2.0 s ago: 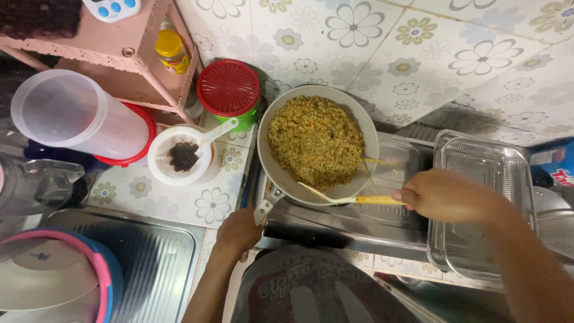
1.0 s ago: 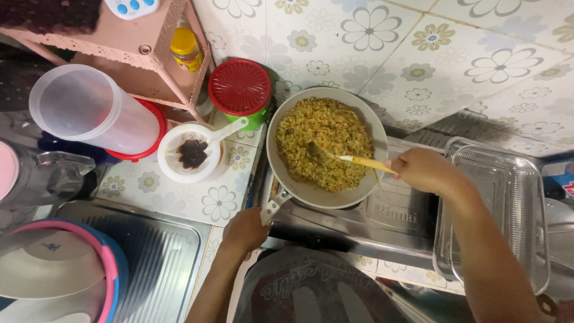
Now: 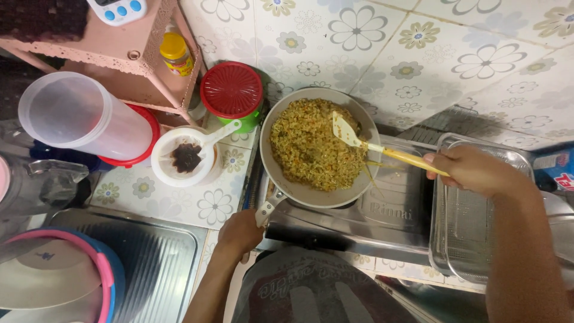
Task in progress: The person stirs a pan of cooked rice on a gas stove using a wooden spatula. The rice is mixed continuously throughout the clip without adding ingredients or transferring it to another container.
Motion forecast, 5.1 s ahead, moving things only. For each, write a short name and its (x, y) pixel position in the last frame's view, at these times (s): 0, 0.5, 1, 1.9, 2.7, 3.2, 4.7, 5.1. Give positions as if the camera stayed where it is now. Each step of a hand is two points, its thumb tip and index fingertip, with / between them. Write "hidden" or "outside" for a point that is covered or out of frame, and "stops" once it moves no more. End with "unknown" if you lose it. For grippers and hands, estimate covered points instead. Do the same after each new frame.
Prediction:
white spatula with wooden handle: (386, 152) (348, 202) (317, 165) (358, 154) (358, 156) (363, 98) (370, 153) (332, 165)
left hand: (262, 227)/(258, 229) (262, 227)/(257, 229) (264, 226)/(256, 217) (263, 225)/(256, 220) (262, 224)/(254, 216) (261, 224)/(254, 215) (255, 228)/(254, 229) (253, 230)/(254, 231)
right hand: (425, 156)/(434, 184) (379, 199)/(400, 220) (329, 174)/(341, 198) (391, 174)/(394, 189) (384, 184)/(393, 185) (392, 115)/(399, 109) (398, 183)/(395, 171) (361, 206)/(354, 174)

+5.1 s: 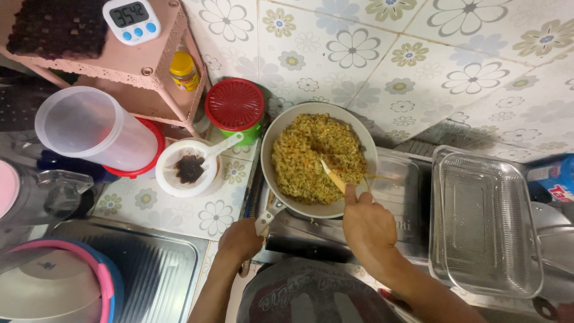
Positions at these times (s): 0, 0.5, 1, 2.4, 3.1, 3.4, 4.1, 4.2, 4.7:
white spatula with wooden handle: (333, 176) (377, 153) (358, 162) (371, 168) (338, 174) (338, 170) (355, 159) (355, 158) (379, 170)
right hand: (362, 216)/(354, 185) (407, 192)/(403, 169) (376, 200)/(377, 174) (400, 186)/(389, 180) (359, 212)/(356, 184) (358, 203)/(353, 177) (392, 191)/(381, 172) (395, 195)/(383, 171) (395, 204)/(397, 180)

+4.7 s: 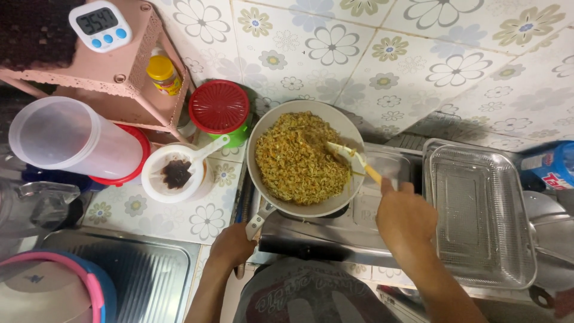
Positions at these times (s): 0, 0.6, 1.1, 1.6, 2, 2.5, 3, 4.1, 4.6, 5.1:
white spatula with wooden handle: (368, 168) (350, 151) (354, 153) (349, 168) (356, 164) (366, 183) (348, 161) (385, 139) (360, 132) (341, 147)
right hand: (385, 202)/(387, 177) (371, 208)/(371, 167) (375, 200)/(368, 168) (353, 212)/(362, 187) (358, 206)/(367, 182) (363, 216)/(374, 197) (350, 192)/(356, 172) (425, 144)/(435, 162) (397, 138)/(400, 136) (364, 151)/(369, 146)

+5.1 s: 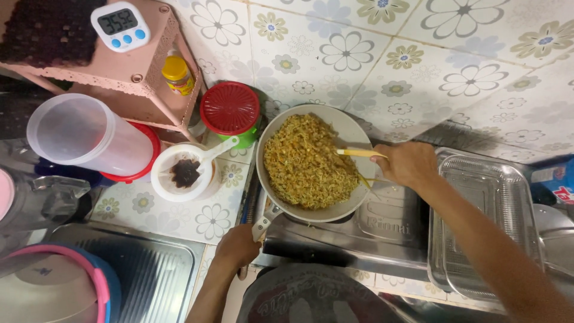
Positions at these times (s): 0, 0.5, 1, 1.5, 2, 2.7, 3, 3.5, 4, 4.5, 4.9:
white spatula with wooden handle: (350, 153) (357, 149) (361, 179) (374, 192) (388, 152) (342, 149) (358, 166) (370, 169) (394, 169) (430, 191) (427, 192)
left hand: (258, 244)/(255, 247) (259, 243)/(255, 245) (259, 245)/(254, 245) (259, 246)/(254, 248) (260, 245)/(254, 247) (259, 246)/(255, 246) (260, 246)/(256, 250) (262, 245)/(257, 245) (262, 247)/(257, 244) (259, 255)/(256, 256) (259, 256)/(257, 255)
right hand: (373, 158)/(378, 153) (382, 160)/(395, 157) (395, 205)/(393, 192) (431, 229)/(413, 204) (414, 174)/(418, 165) (369, 156)/(362, 141) (389, 180)/(385, 170) (403, 181)/(403, 177) (449, 184)/(440, 174) (514, 211)/(489, 196) (506, 213)/(482, 197)

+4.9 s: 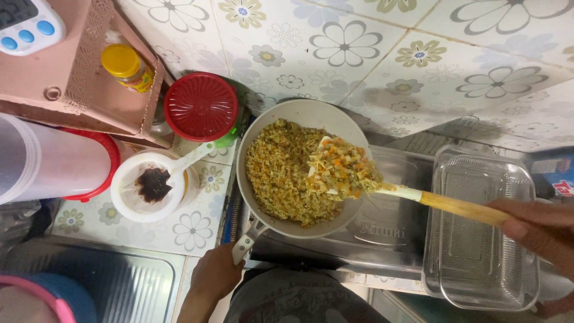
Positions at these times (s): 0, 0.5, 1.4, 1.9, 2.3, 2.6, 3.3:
white spatula with wooden handle: (423, 197) (424, 194) (393, 168) (349, 164) (358, 153) (375, 162) (339, 156)
left hand: (242, 263)/(240, 261) (241, 263)/(240, 262) (242, 254)/(239, 252) (243, 252)/(240, 251) (238, 252)/(237, 253) (239, 250)/(237, 252) (243, 250)/(239, 248)
right hand: (508, 228)/(482, 206) (506, 221)/(481, 200) (465, 207)/(446, 184) (389, 189)/(381, 173) (395, 183)/(391, 163) (424, 195)/(424, 181) (372, 182)/(371, 161)

